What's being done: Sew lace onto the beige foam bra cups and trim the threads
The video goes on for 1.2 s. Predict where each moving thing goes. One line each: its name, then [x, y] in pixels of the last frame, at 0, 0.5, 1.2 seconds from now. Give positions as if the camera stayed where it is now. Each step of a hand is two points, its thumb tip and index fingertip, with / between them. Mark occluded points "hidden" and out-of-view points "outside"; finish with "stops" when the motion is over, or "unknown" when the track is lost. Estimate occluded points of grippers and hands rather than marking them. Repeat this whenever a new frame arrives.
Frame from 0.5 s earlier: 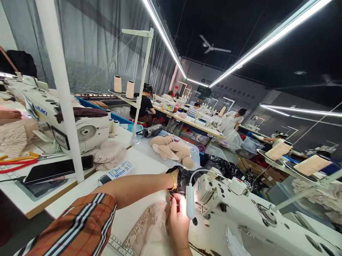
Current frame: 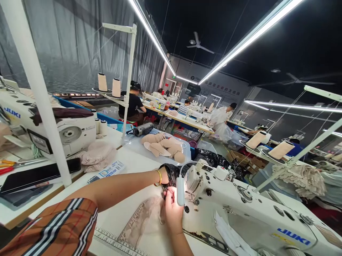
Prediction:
sheer beige lace piece: [145, 219] [144, 219] [146, 233]
left hand: [180, 181]/[182, 176] [142, 208]/[145, 215] [154, 216]/[151, 216]

